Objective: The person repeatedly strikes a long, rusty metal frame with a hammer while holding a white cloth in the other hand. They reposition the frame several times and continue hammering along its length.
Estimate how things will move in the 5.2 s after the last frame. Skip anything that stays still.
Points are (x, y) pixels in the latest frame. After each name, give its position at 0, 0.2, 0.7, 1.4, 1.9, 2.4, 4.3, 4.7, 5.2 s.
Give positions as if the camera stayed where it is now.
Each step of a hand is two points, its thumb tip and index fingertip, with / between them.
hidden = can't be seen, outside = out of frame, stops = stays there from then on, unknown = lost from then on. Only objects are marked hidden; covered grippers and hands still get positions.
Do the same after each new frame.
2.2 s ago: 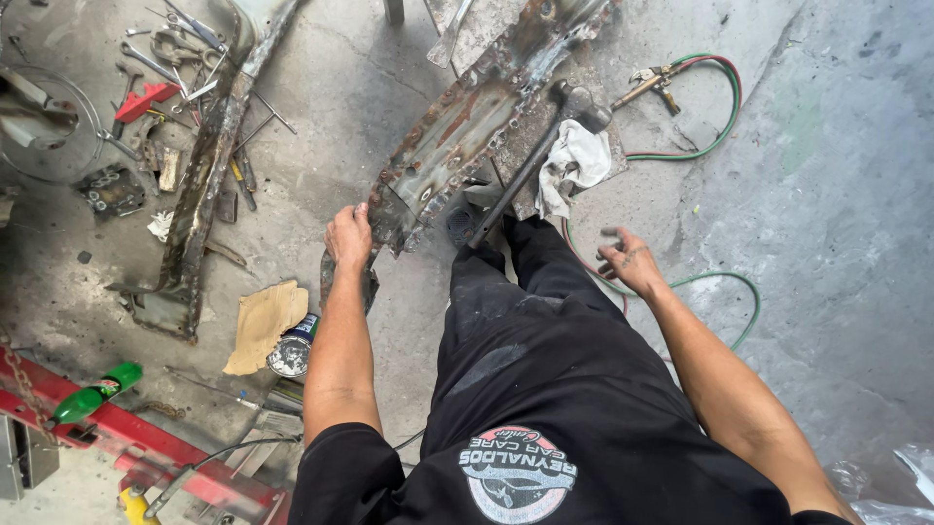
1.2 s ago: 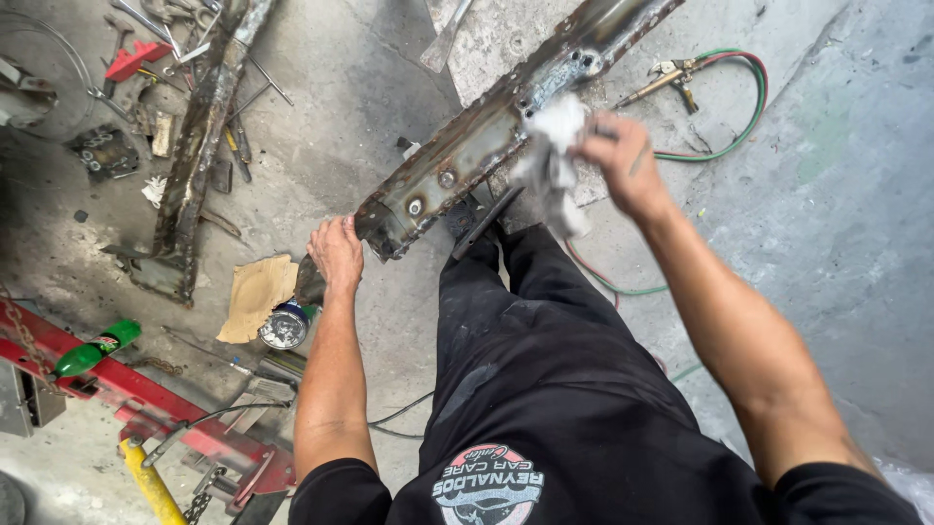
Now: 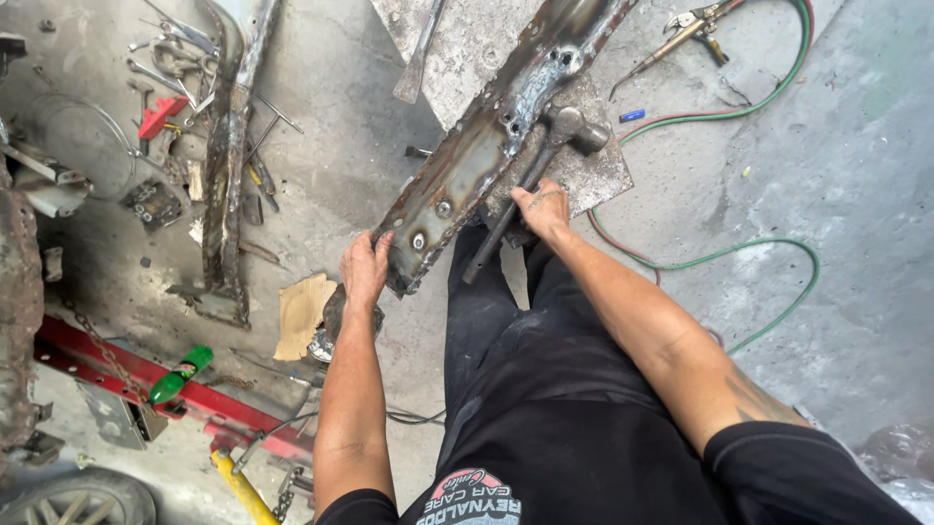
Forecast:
long rusty metal frame: (511, 109) (495, 105) (485, 92) (491, 111) (493, 128) (496, 139) (506, 152) (509, 149) (494, 156)
ball-peen hammer: (537, 168) (541, 182) (562, 213) (574, 235) (576, 234) (587, 232) (611, 223) (628, 238) (646, 218)
white cloth: hidden hidden hidden hidden hidden hidden (420, 12) (496, 130) (491, 106)
left hand: (388, 233)/(373, 235) (384, 223)/(373, 226) (387, 203)/(377, 204) (380, 223)/(368, 223) (375, 214)/(361, 218) (382, 224)/(366, 229) (437, 63)/(428, 34) (474, 143)/(472, 117) (489, 116)/(465, 110)
right hand: (516, 190)/(527, 193) (530, 198)/(542, 197) (576, 243)/(586, 237) (583, 268)/(599, 256) (586, 268)/(601, 254) (607, 264)/(621, 250) (631, 273)/(629, 231) (639, 277)/(636, 235) (657, 272)/(669, 242)

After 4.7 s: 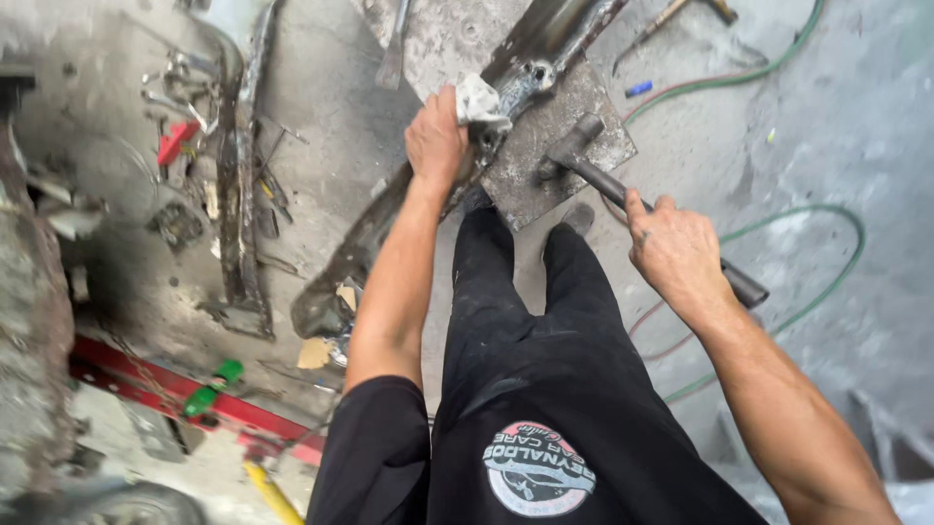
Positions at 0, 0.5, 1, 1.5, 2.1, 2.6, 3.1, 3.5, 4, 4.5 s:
long rusty metal frame: (489, 117) (473, 125) (473, 118) (487, 102) (491, 101) (498, 92) (497, 111) (496, 124) (498, 210) (513, 222)
ball-peen hammer: (620, 194) (647, 163) (611, 134) (614, 117) (645, 55) (641, 53) (650, 166) (689, 220) (699, 233) (675, 240)
white cloth: (479, 102) (468, 77) (476, 70) (499, 64) (499, 65) (502, 60) (510, 88) (499, 103) (477, 206) (487, 221)
left hand: (456, 118)/(450, 89) (468, 86)/(442, 82) (472, 84)/(449, 72) (488, 72)/(472, 67) (486, 78)/(473, 68) (484, 73)/(472, 64) (487, 100)/(485, 82) (477, 108)/(476, 99) (456, 213)/(462, 203) (473, 236)/(476, 222)
right hand: (641, 240)/(635, 195) (658, 231)/(670, 197) (623, 188)/(640, 169) (619, 178)/(640, 165) (664, 130)/(689, 121) (660, 142)/(685, 132) (661, 221)/(677, 230) (682, 264)/(690, 280) (688, 277)/(692, 292) (656, 281)/(655, 294)

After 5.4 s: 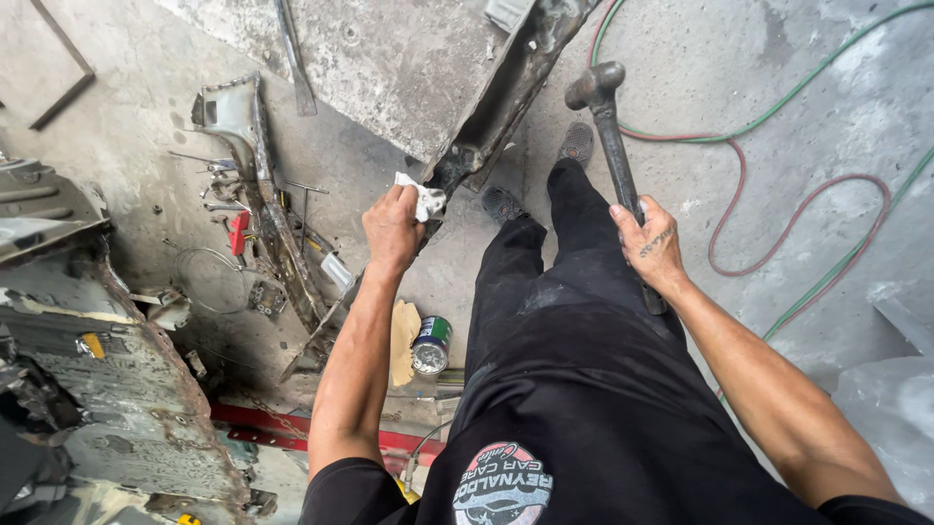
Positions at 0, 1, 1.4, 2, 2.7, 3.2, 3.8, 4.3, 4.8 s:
long rusty metal frame: (441, 182) (458, 190) (460, 181) (458, 183) (451, 180) (442, 179) (440, 157) (446, 165) (447, 155)
ball-peen hammer: (616, 157) (587, 117) (619, 114) (637, 99) (635, 103) (600, 102) (581, 104) (774, 111) (628, 72)
white cloth: (425, 198) (449, 192) (454, 185) (454, 184) (447, 177) (442, 151) (429, 131) (430, 135) (428, 126)
left hand: (415, 215)/(411, 203) (442, 208)/(436, 194) (441, 195)/(441, 181) (446, 198)/(445, 185) (429, 184)/(429, 172) (424, 154)/(421, 148) (491, 79)/(472, 76) (481, 91)/(476, 81) (492, 89)/(485, 81)
right hand: (614, 207)/(622, 220) (585, 174)/(609, 176) (616, 157)/(627, 160) (636, 125)/(654, 136) (636, 148)/(651, 151) (603, 134)/(633, 138) (593, 148)/(620, 151) (705, 98)/(708, 97) (652, 144)/(669, 160)

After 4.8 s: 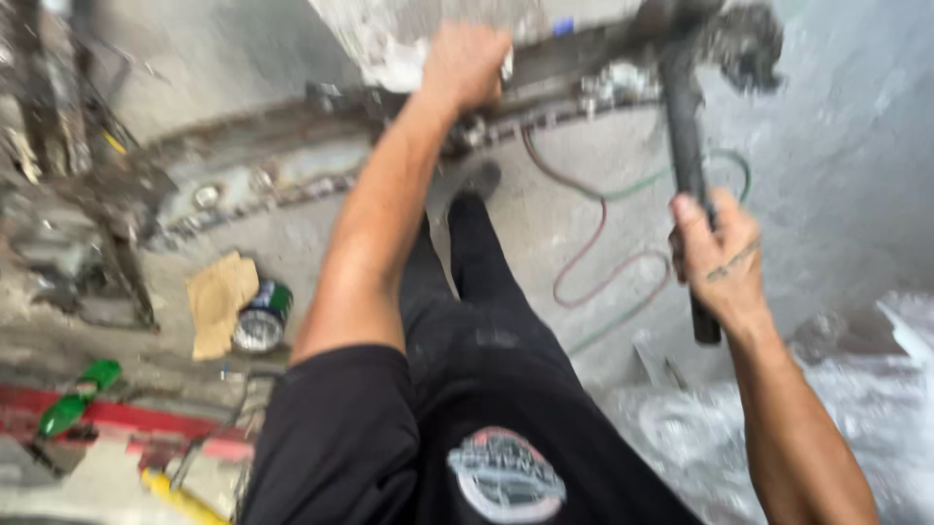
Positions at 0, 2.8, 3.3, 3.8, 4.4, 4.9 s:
long rusty metal frame: (445, 114) (425, 113) (425, 113) (425, 113) (443, 120) (444, 125)
ball-peen hammer: (683, 124) (594, 122) (582, 134) (574, 130) (565, 173) (871, 171)
white cloth: (409, 64) hidden hidden hidden (401, 43) (409, 55)
right hand: (678, 199)/(678, 218) (596, 177)/(611, 191) (585, 187)/(603, 196) (577, 187)/(600, 196) (588, 226)/(614, 232) (724, 198)/(715, 214)

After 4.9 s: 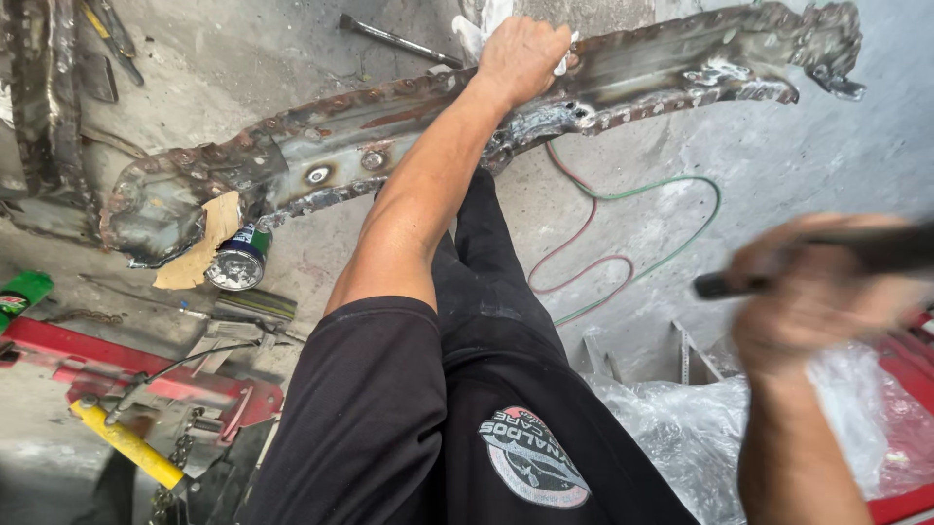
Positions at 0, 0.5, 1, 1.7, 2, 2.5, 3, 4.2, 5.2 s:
long rusty metal frame: (504, 109) (517, 113) (517, 112) (530, 124) (532, 121) (536, 116) (535, 118) (534, 112) (541, 123)
ball-peen hammer: (890, 251) (643, 175) (865, 175) (647, 205) (606, 172) (597, 169) (596, 198) (643, 187) (676, 169)
white cloth: (482, 29) (483, 45) (481, 50) (495, 56) (494, 70) (493, 92) (513, 86) stops
left hand: (581, 58)/(555, 49) (586, 71)/(570, 61) (581, 58)/(566, 53) (595, 73)/(578, 66) unknown
right hand: (774, 245)/(756, 254) (637, 245)/(648, 256) (760, 260)/(744, 258) (642, 267)/(646, 282) (602, 223)/(609, 238) (587, 214)/(600, 229) (611, 253)/(630, 268) (639, 260)/(642, 279) (663, 233)/(665, 255)

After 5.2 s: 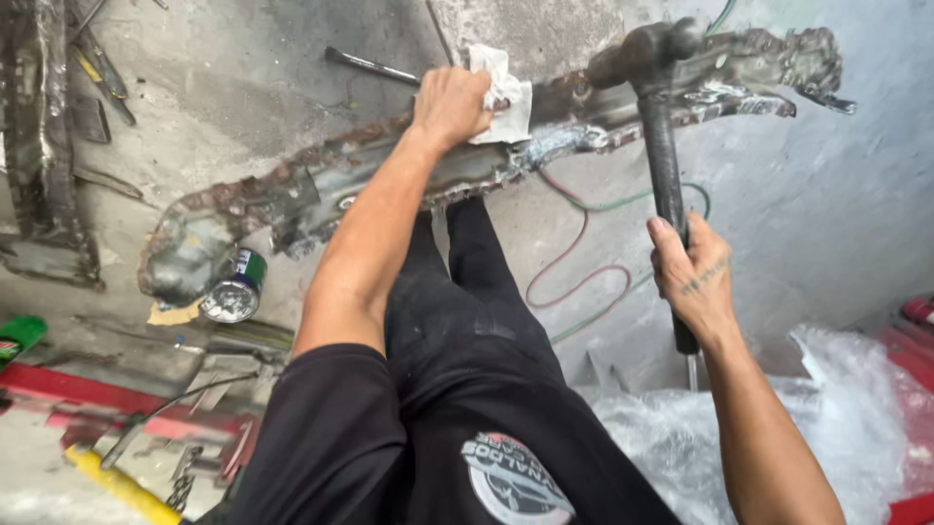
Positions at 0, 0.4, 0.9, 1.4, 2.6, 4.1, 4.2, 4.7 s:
long rusty metal frame: (525, 124) (515, 123) (515, 123) (515, 123) (504, 129) hidden (501, 131) (497, 124)
ball-peen hammer: (661, 157) (595, 176) (579, 166) (581, 167) (591, 161) (604, 120) (635, 114) (670, 14)
white cloth: (501, 95) (470, 64) (250, 161) (261, 155) (336, 168) hidden (343, 173) (340, 172)
left hand: (493, 101)/(480, 89) (457, 49)/(434, 53) (247, 168)/(232, 168) (287, 185)/(263, 158) (359, 178)/(328, 172) unknown
right hand: (654, 221)/(659, 244) (598, 217)/(612, 232) (578, 211)/(597, 223) (576, 212)/(595, 223) (618, 171)/(647, 137) (636, 130)/(669, 92) (665, 121)/(702, 83) (681, 40)/(713, 16)

